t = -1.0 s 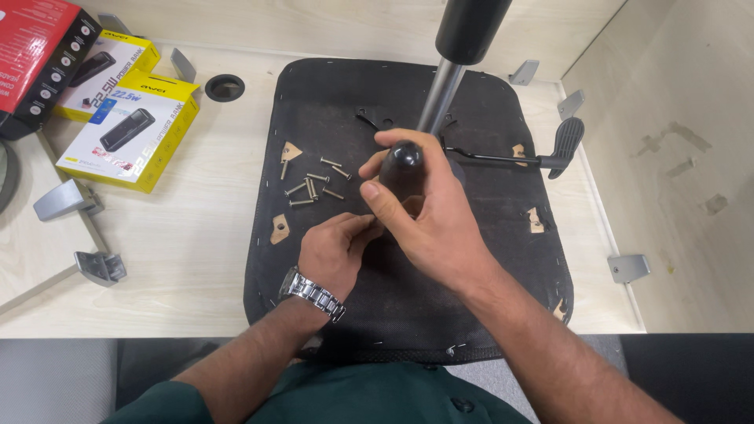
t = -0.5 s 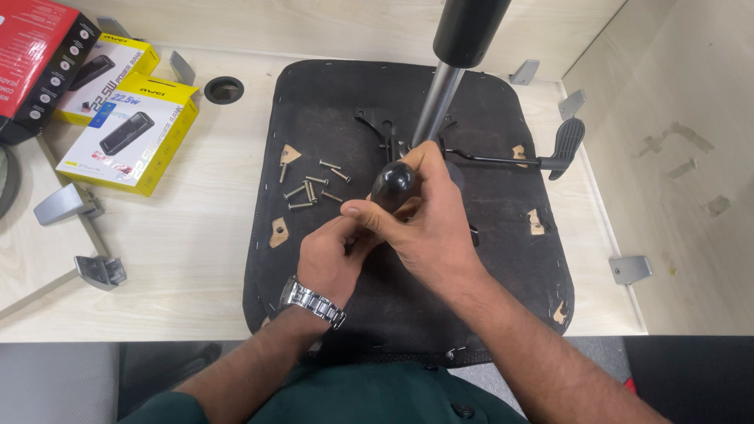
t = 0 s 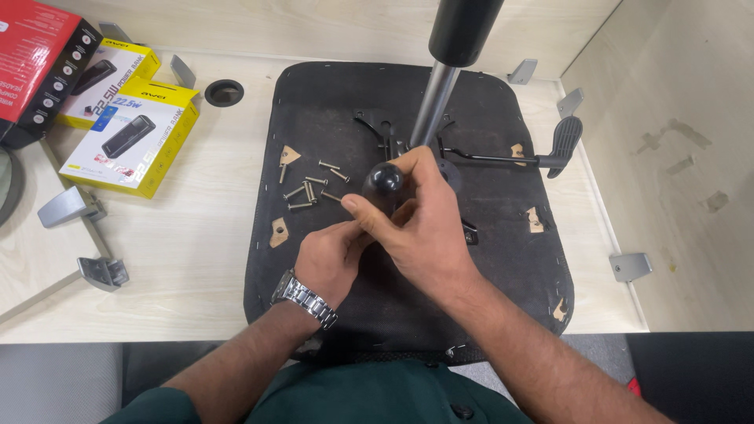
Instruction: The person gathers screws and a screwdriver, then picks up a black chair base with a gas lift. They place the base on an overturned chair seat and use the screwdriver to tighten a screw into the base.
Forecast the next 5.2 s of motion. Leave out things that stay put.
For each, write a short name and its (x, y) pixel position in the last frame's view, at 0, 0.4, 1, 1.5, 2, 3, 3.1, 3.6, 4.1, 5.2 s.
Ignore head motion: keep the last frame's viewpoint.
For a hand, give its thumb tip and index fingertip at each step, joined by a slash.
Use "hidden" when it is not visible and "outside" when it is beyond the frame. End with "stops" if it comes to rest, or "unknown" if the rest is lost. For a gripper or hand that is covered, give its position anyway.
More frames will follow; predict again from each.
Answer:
black-handled screwdriver: (383, 191) (391, 178) (409, 188) (383, 175) (393, 181) (380, 172) stops
right hand: (347, 199)/(385, 183) (366, 199)/(376, 153) (362, 188)/(402, 176) (359, 195)/(380, 157) (349, 188)/(390, 181) (339, 180)/(387, 173) (338, 182)/(381, 172) (358, 182)/(368, 158) (345, 174)/(361, 171) (348, 185)/(391, 168)

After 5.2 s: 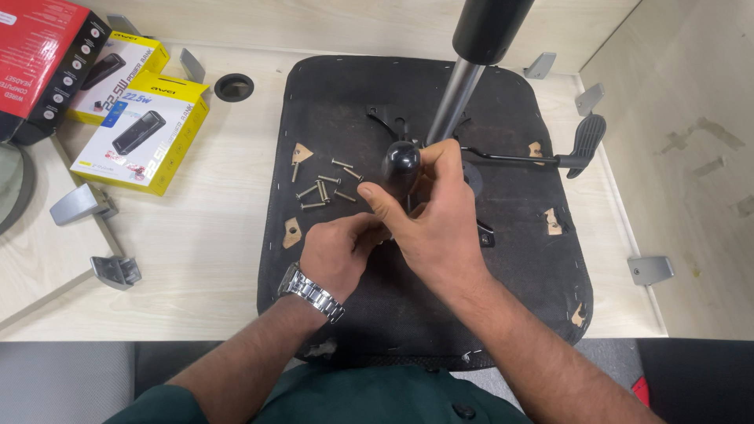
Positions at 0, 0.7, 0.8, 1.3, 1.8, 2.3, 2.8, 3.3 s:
right hand: (364, 186)/(408, 169) (371, 185)/(378, 151) (370, 185)/(379, 150) (366, 184)/(389, 163) (364, 178)/(404, 172) (371, 185)/(393, 139) (375, 197)/(403, 167) (365, 177)/(414, 183)

